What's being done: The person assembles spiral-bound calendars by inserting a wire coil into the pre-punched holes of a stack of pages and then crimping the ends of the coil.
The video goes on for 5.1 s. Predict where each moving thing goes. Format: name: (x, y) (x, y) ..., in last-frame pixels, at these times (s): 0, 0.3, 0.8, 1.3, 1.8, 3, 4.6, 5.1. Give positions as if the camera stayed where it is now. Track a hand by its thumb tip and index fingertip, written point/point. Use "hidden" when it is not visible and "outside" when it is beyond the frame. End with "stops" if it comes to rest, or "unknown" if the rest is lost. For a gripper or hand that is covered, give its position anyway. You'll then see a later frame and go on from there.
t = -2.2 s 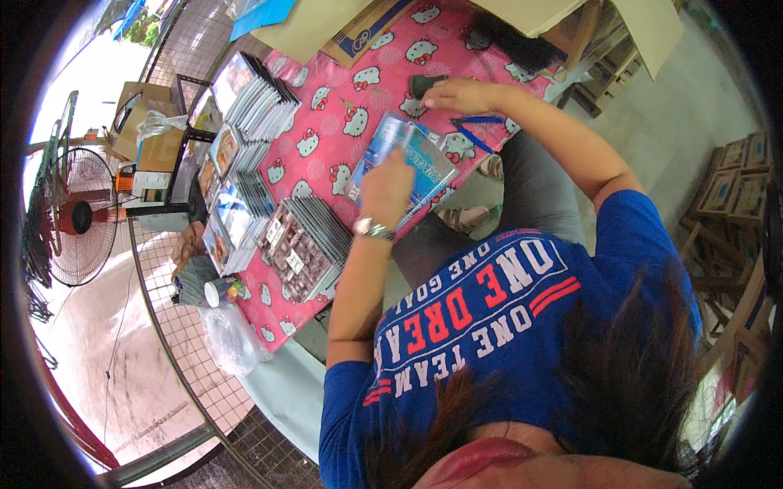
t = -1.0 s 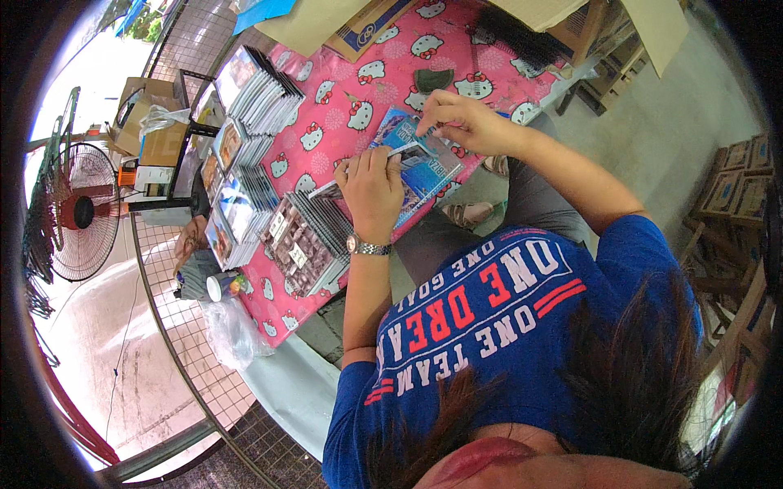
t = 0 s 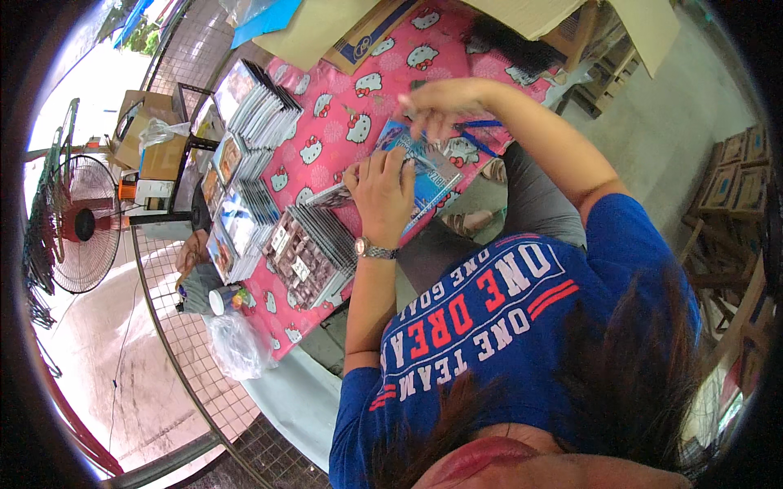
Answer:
blue-covered punched notebook: (357, 180) (369, 173) (399, 166) (393, 167) (386, 171) (386, 173) (371, 147) (373, 141)
dark green rubber pad: (420, 88) (435, 87) (470, 135) (446, 145) (435, 144) (380, 155) (430, 103) (430, 103)
blue-handled pliers: (475, 132) (475, 132) (475, 132) (475, 132) (475, 132) hidden (482, 136) (378, 201)
black spiral coil: (431, 159) (444, 171) (474, 165) (468, 180) (454, 174) (394, 168) (357, 134) (359, 138)
left hand: (409, 163)/(401, 150) (417, 166)/(406, 154) (437, 179)/(413, 168) (430, 184)/(408, 167) (433, 185)/(405, 167) (394, 177)/(362, 166) (343, 177)/(339, 174) (349, 189)/(346, 183)
right hand: (402, 103)/(406, 110) (425, 102)/(437, 82) (449, 162)/(425, 160) (447, 167)/(421, 164) (448, 160)/(416, 162) (392, 164)/(375, 160) (481, 147)/(481, 121) (391, 210)/(363, 182)

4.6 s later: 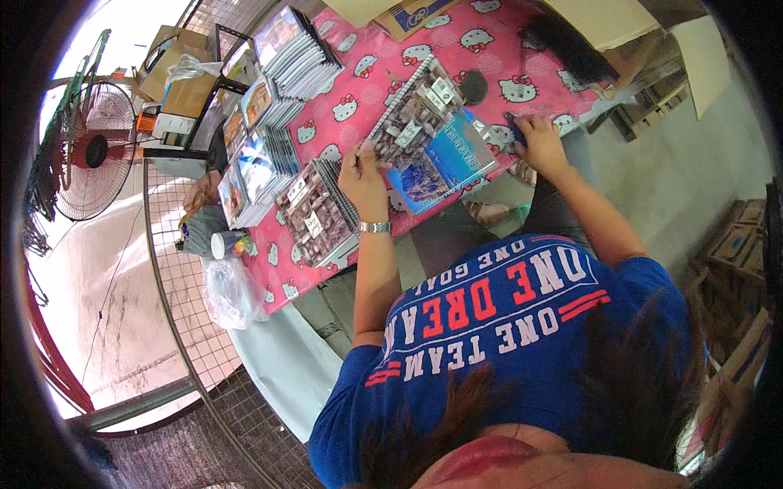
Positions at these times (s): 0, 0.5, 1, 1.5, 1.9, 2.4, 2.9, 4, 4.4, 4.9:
blue-covered punched notebook: (414, 116) (415, 111) (313, 160) (323, 199) (313, 216) stops
blue-covered punched notebook: (440, 163) (440, 163) (440, 163) (440, 163) (440, 163) (440, 163) (440, 156) (408, 152) stops
blue-handled pliers: (515, 130) (406, 174) (495, 128) (526, 126) stops
black spiral coil: (398, 101) (399, 106) (313, 158) (339, 191) (330, 206) stops
black spiral coil: hidden hidden hidden hidden hidden (512, 91) (496, 109) (464, 136) (462, 145) (463, 146)
left hand: (370, 145)/(366, 141) (375, 158)/(372, 152) (259, 179)/(254, 166) (305, 196)/(289, 185) (306, 211)/(289, 201) (446, 178)/(433, 156) (448, 190)/(454, 171) (424, 152)/(410, 143) stops
right hand: (512, 139)/(516, 114) (416, 185)/(393, 152) (496, 147)/(486, 121) (511, 68)/(518, 51) (526, 48)/(524, 38) (506, 95)/(500, 79) (489, 112)/(483, 100) (465, 136)/(445, 126) (459, 134)/(444, 131) (456, 141)/(443, 133)

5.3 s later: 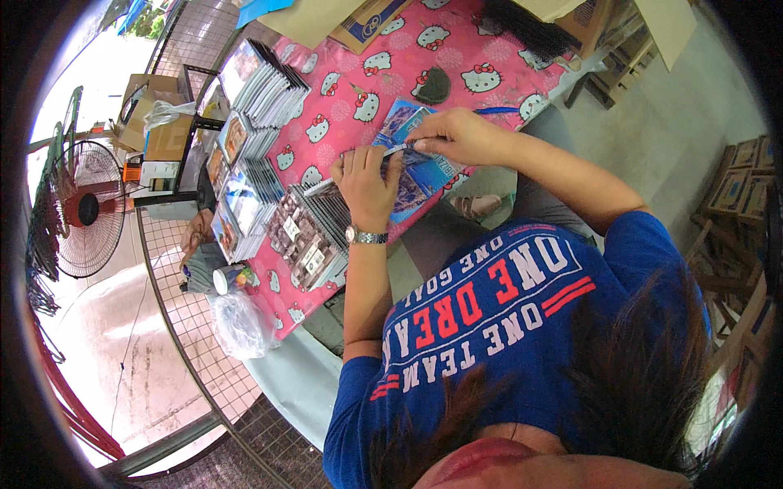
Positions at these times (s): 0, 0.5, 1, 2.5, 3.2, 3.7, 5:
blue-covered punched notebook: (363, 167) (361, 172) (363, 182) (380, 169) (389, 163) (388, 167) (377, 125)
dark green rubber pad: (431, 86) (431, 86) (410, 82) (398, 140) (389, 143) (375, 148) (458, 82)
blue-handled pliers: (493, 111) (493, 111) (493, 111) (493, 111) (493, 111) hidden (479, 127)
black spiral coil: (434, 150) (435, 151) (444, 172) (446, 152) (409, 152) (395, 161) (357, 121)
left hand: (399, 155)/(384, 150) (405, 153)/(393, 142) (397, 173)/(369, 169) (417, 166)/(381, 154) (406, 163)/(372, 157) (391, 171)/(359, 166) (347, 168)/(341, 165)
right hand: (425, 146)/(410, 137) (407, 139)/(392, 122) (405, 101)/(403, 91) (416, 149)/(394, 152) (403, 148)/(384, 147) (389, 154)/(373, 157) (485, 141)/(482, 108)

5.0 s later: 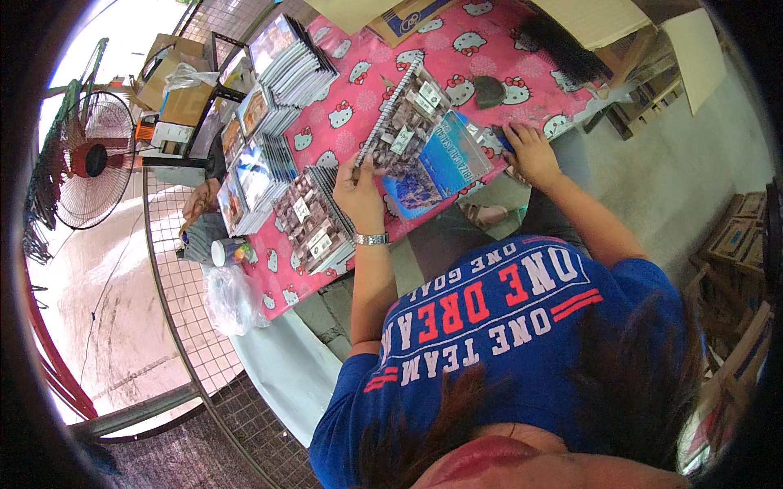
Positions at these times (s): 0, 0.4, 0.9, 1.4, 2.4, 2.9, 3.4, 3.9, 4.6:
blue-covered punched notebook: (406, 120) (415, 118) (357, 148) (308, 220) stops
blue-covered punched notebook: (438, 165) (438, 165) (438, 165) (438, 165) (440, 153) (435, 159) (397, 151) stops
blue-handled pliers: (503, 138) (418, 178) (446, 143) (514, 126) stops
black spiral coil: (387, 112) (399, 111) (326, 137) (325, 208) stops
black spiral coil: hidden hidden hidden hidden (511, 91) (488, 144) (462, 131) (458, 143) (463, 147)
left hand: (368, 157)/(362, 153) (378, 162)/(371, 151) (318, 192)/(310, 188) (299, 265)/(293, 267) (427, 184)/(435, 168) (445, 196)/(446, 184) (409, 147)/(404, 136) (422, 152)/(409, 143) (424, 153)/(411, 148)
right hand: (505, 153)/(506, 120) (430, 187)/(408, 151) (452, 156)/(443, 125) (522, 60)/(531, 52) (510, 86)/(498, 72) (484, 149)/(473, 134) (461, 138)/(445, 122) (460, 143)/(441, 137) (466, 148)/(446, 139)

